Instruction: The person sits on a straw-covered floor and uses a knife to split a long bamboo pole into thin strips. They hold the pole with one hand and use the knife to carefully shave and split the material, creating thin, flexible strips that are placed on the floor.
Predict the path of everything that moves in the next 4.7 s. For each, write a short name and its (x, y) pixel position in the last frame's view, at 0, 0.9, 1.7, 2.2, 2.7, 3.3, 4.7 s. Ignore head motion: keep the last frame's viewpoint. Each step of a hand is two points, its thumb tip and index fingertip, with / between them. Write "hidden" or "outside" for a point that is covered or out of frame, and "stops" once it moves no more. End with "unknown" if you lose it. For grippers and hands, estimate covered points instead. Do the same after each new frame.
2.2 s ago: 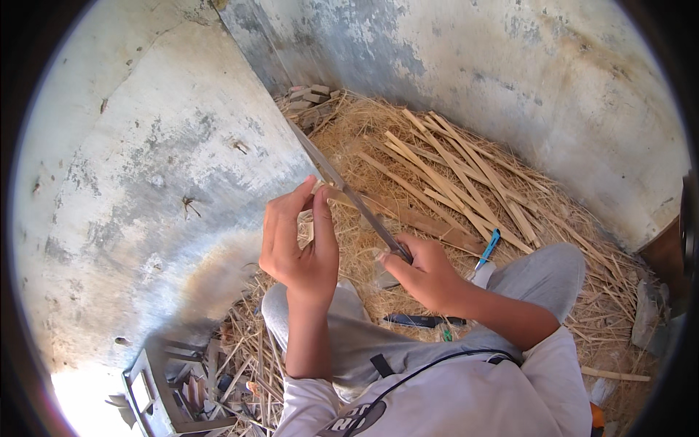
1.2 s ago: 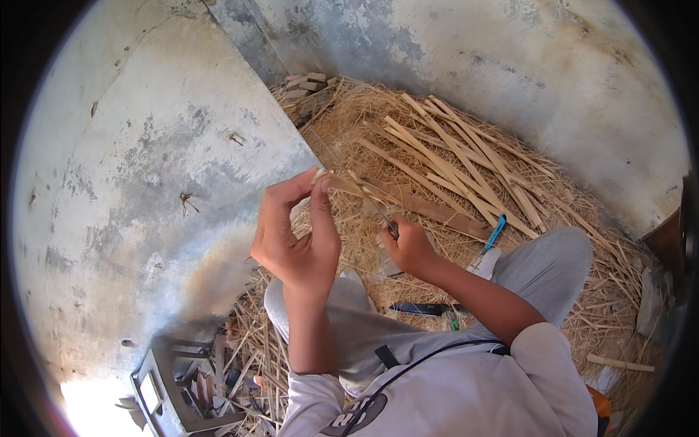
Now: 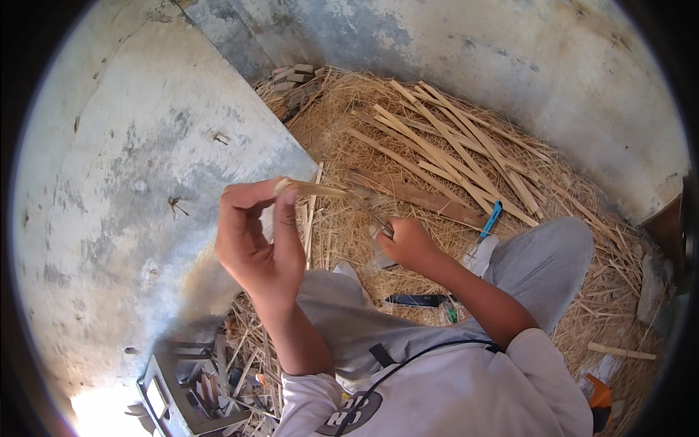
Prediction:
long bamboo strip: (319, 190) (270, 190) (265, 182) (260, 187) (262, 185) (258, 186) (264, 190)
wooden-handled knife: (363, 208) (301, 178) (306, 169) (349, 188) (319, 169) (351, 181) (337, 186)
thin bamboo sliver: hidden (286, 157) (298, 142) (328, 148) (306, 140) (382, 130) (425, 228)
left hand: (282, 192)/(271, 186) (230, 198)/(216, 198) (199, 187)/(193, 188) (190, 200)/(185, 197) (192, 196)/(189, 192) (203, 199)/(200, 190) (186, 208)/(194, 186)
right hand: (379, 238)/(388, 236) (355, 242)/(363, 238) (340, 224)/(351, 223) (372, 230)/(379, 231) (345, 225)/(354, 224) (378, 224)/(385, 227) (365, 236)/(378, 240)

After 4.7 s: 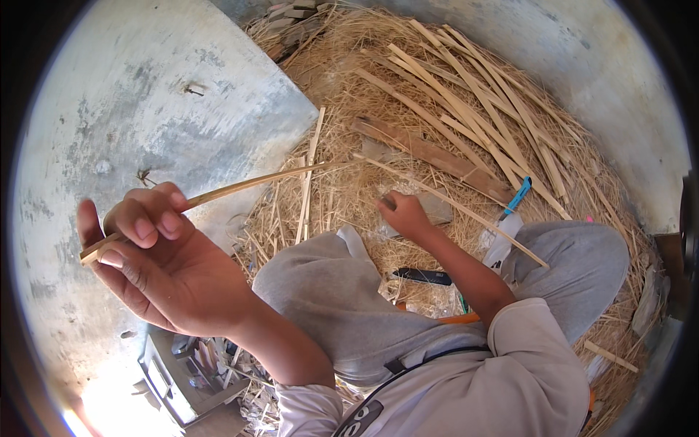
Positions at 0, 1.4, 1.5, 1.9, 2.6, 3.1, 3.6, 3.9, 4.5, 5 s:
long bamboo strip: (229, 189) (251, 190) (253, 189) (242, 208) (237, 226) (226, 234) (257, 284) (258, 298) (308, 75) (457, 174)
wooden-handled knife: (374, 193) (380, 192) (385, 187) (398, 177) (420, 223) stops
thin bamboo sliver: (453, 203) (453, 203) (453, 203) (453, 203) (463, 184) (439, 124) (518, 137) stops
left hand: (105, 260)/(106, 217) (101, 247)/(147, 227) (100, 251)/(145, 230) (83, 325)/(111, 287) (91, 307)/(104, 277) (87, 313)/(105, 280) (124, 377)/(124, 378) (138, 386)/(137, 388) (388, 220)/(296, 153) (448, 214)/(456, 230)
right hand: (377, 203)/(391, 207) (385, 213)/(394, 219) (387, 209)/(397, 215) (404, 211)/(415, 213) (448, 196)/(451, 187) (437, 152)/(441, 139) (379, 225)/(364, 198) (380, 214)/(375, 196) (436, 194)/(435, 196) (471, 173)/(465, 182)

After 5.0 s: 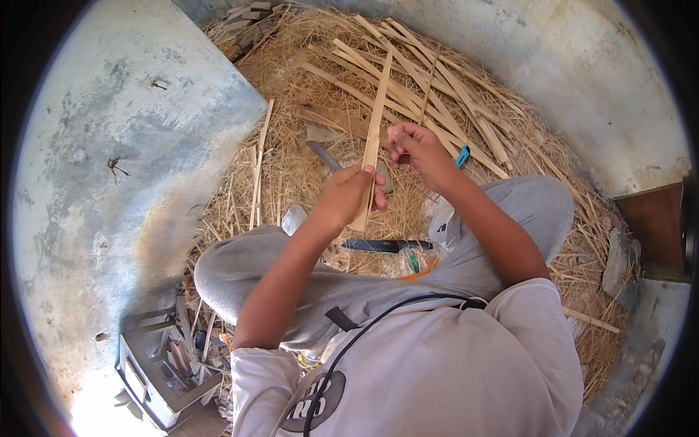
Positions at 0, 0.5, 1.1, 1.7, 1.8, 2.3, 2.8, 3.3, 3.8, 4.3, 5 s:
long bamboo strip: (375, 131) (343, 74) (299, 41) outside outside (348, 12) (355, 18) (344, 4) (344, 7) (356, 12) (360, 56)
black knife: (387, 246) (387, 246) (375, 249) (523, 87) (540, 30) (457, 40) (381, 63) (359, 72) (359, 46) (363, 61) (421, 75)
narrow bamboo splinter: hidden hidden hidden hidden hidden (431, 45) (451, 63) (421, 17) outside outside hidden
left hand: (370, 165)/(381, 180) (351, 144)/(365, 152) (351, 154)/(357, 140) (324, 112)/(331, 84) (322, 104)/(332, 79) (331, 92)/(335, 100) (342, 106)/(353, 112) (339, 101)/(352, 117) (340, 105)/(353, 120) (344, 108)/(356, 124) (344, 120)/(350, 130)
right hand: (391, 131)/(388, 141) (404, 249)/(404, 240) (402, 240)/(396, 231) (492, 103)/(499, 69) (522, 82)/(524, 66) (437, 96)/(429, 116) (377, 145)/(390, 156) (380, 137)/(403, 140) (388, 109)/(409, 114) (382, 122)/(402, 119) (464, 51)/(417, 105)

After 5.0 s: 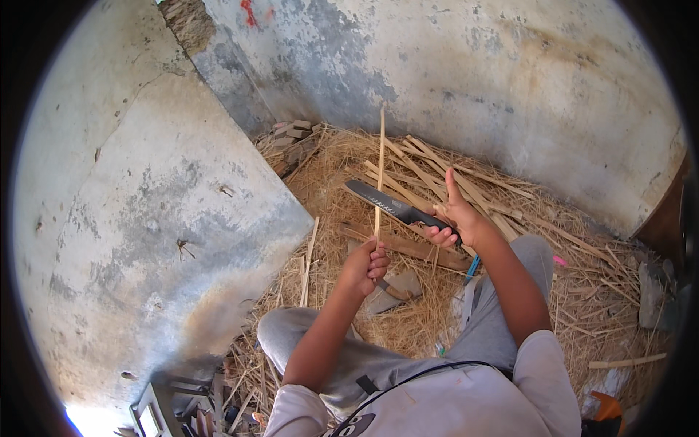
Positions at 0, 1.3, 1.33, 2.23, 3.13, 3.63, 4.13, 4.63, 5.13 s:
long bamboo strip: (380, 186) (350, 225) (349, 223) (333, 278) (345, 269) (329, 251) (315, 260) (319, 246) (312, 255)
black knife: (399, 210) (458, 191) (457, 191) (447, 200) (441, 201) (390, 187) (335, 245) (369, 233) (378, 214)
narrow bamboo splinter: hidden (382, 256) (377, 261) (381, 315) (393, 292) (379, 234) (347, 234) (367, 248) (351, 251)
left hand: (372, 236)/(377, 244) (316, 221)/(336, 229) (310, 221)/(333, 232) (324, 285)/(315, 281) (347, 270)/(342, 270) (332, 241)/(329, 242) (306, 243)/(305, 247) (322, 239)/(317, 243) (298, 235)/(308, 230)
right hand: (449, 170)/(422, 220) (450, 190)/(456, 199) (450, 190)/(456, 199) (445, 193)/(445, 208) (438, 202)/(440, 216) (409, 205)/(411, 226) (376, 276)/(389, 291) (406, 263)/(411, 284) (391, 232)/(402, 244)

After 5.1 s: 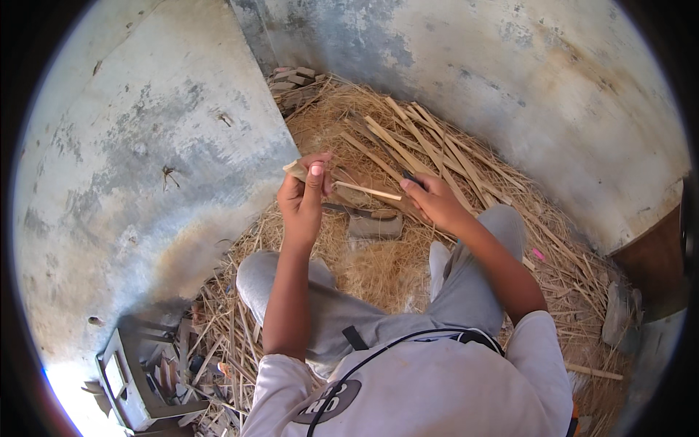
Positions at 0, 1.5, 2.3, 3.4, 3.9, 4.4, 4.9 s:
long bamboo strip: (325, 188) (360, 203) (360, 189) (359, 181) (367, 184) (353, 196) hidden
black knife: (393, 162) (406, 213) (348, 194) (386, 163) (401, 163) (417, 156) (415, 166)
narrow bamboo splinter: (368, 190) (404, 213) (420, 198) hidden hidden hidden hidden
left hand: (316, 164)/(325, 161) (311, 236)/(326, 219) (334, 180)/(317, 187) (286, 167)/(292, 175) (308, 187)/(311, 186) (317, 190)/(317, 187) (326, 205)/(324, 197)
right hand: (404, 182)/(411, 197) (405, 222)/(411, 235) (368, 239)/(376, 245) (401, 214)/(397, 228) (411, 208)/(406, 222) (431, 201)/(430, 226) (435, 212)/(431, 237)

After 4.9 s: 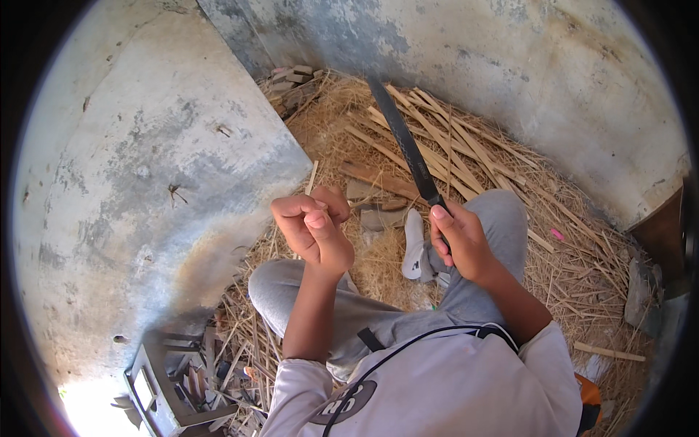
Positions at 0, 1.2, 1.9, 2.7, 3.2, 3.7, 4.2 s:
long bamboo strip: hidden (342, 179) (359, 175) (341, 181) (332, 183) (342, 177) (335, 174)
black knife: (413, 158) (358, 182) (371, 148) (348, 223) (342, 194) (347, 217) (373, 210)
left hand: (313, 218)/(315, 207) (283, 167)/(301, 163) (272, 173)/(292, 165) (231, 194)/(259, 186) (213, 194)/(244, 193) (223, 188)/(255, 180) (218, 182)/(254, 177)
right hand: (438, 206)/(438, 232) (377, 206)/(385, 224) (383, 207)/(378, 221) (347, 230)/(349, 243) (357, 218)/(362, 233) (359, 222)/(363, 233) (370, 218)/(374, 228)

